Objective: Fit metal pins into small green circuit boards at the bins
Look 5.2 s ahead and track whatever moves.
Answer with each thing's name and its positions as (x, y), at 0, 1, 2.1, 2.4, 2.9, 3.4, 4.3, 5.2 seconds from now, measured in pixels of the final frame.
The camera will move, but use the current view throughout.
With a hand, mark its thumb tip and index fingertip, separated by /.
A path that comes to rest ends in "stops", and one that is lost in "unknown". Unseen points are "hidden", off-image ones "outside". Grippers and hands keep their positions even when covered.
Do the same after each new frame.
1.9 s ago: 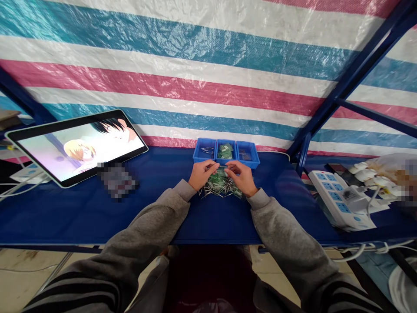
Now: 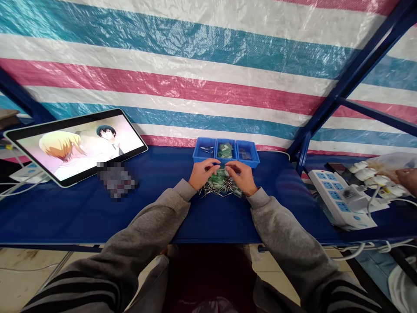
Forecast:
left hand: (221, 166)/(221, 165) (221, 166)/(220, 168) (220, 164)/(218, 169) (220, 164)/(217, 173) (220, 164)/(218, 167) (220, 165)/(219, 167) (223, 168)/(219, 173) (203, 139)/(208, 145)

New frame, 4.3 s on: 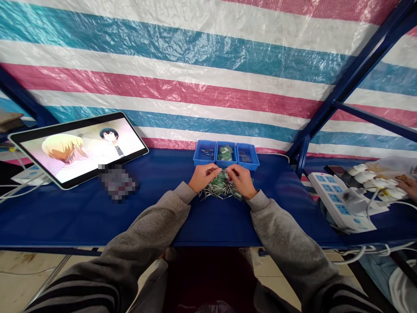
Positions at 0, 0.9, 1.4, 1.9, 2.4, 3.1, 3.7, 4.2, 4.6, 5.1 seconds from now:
small green plastic bag of metal pins: (222, 177) (222, 177) (223, 176) (222, 177) (222, 177) (222, 176) (221, 171) stops
left hand: (222, 170)/(219, 175) (203, 142)/(208, 147) (221, 179)/(221, 174) (219, 180)/(219, 180) (218, 171)/(220, 167) (221, 167)/(218, 160) (225, 172)/(220, 175) (223, 170)/(222, 161) (224, 171)/(220, 173) (221, 167)/(220, 170)
right hand: (226, 169)/(226, 175) (226, 170)/(226, 175) (226, 171)/(226, 174) (227, 171)/(226, 175) (227, 170)/(225, 175) (226, 169)/(225, 172) (226, 169)/(230, 178) (229, 169)/(226, 169) (228, 169)/(226, 166) (227, 169)/(225, 170)

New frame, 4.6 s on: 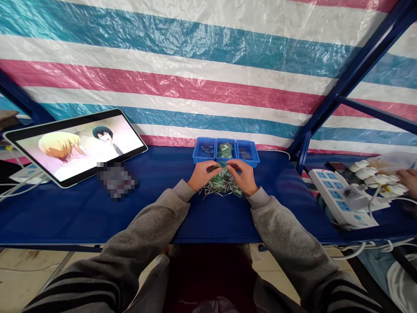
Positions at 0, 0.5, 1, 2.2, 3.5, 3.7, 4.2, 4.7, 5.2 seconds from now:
small green plastic bag of metal pins: (222, 169) (223, 167) (222, 167) (223, 167) (225, 147) stops
left hand: (223, 168)/(220, 170) (221, 165)/(220, 168) (220, 165)/(217, 159) (221, 166)/(220, 161) (215, 196)/(218, 172) (217, 192)/(219, 171) (218, 189)/(219, 170) (217, 189)/(219, 170) (209, 174)/(212, 173)
right hand: (228, 166)/(226, 164) (227, 167)/(225, 168) (229, 168)/(222, 163) (228, 165)/(227, 157) (228, 196)/(229, 171) (224, 193)/(227, 172) (224, 193)/(227, 171) (226, 148)/(228, 142) (225, 150)/(222, 146)

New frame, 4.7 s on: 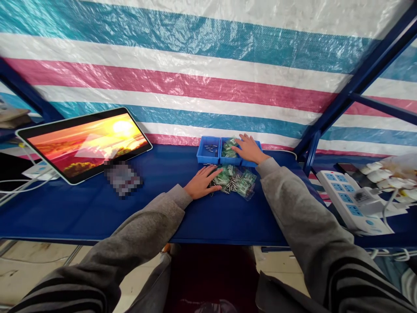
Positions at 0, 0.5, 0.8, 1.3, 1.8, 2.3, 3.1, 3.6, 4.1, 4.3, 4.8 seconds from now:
small green plastic bag: hidden (233, 152) (234, 167) (231, 169) (230, 169) stops
left hand: (221, 188)/(223, 170) (213, 173)/(216, 173) (213, 180)/(213, 179) (215, 181)/(213, 181) (216, 174)/(214, 176) (222, 161)/(221, 163) (226, 164)/(225, 164) (223, 162)/(222, 167) (224, 163)/(224, 165) (223, 162)/(222, 164) (225, 164)/(225, 164)
right hand: (231, 147)/(232, 141) (230, 149)/(227, 145) (232, 163)/(230, 161) (230, 164)/(226, 162) (229, 163)/(225, 162) (230, 162)/(228, 163) (234, 165)/(234, 169) stops

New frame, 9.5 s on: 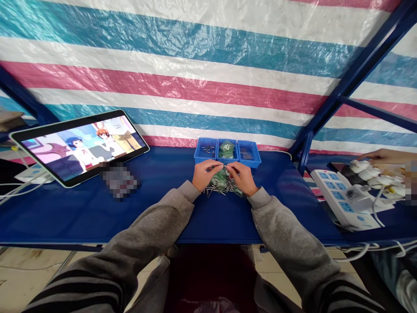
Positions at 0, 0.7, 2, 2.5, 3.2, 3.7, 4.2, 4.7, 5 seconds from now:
left hand: (223, 166)/(223, 167) (222, 165)/(224, 162) (210, 182)/(209, 181) (209, 184)/(209, 184) (221, 166)/(221, 168) (223, 165)/(222, 166) (221, 162)/(219, 170) stops

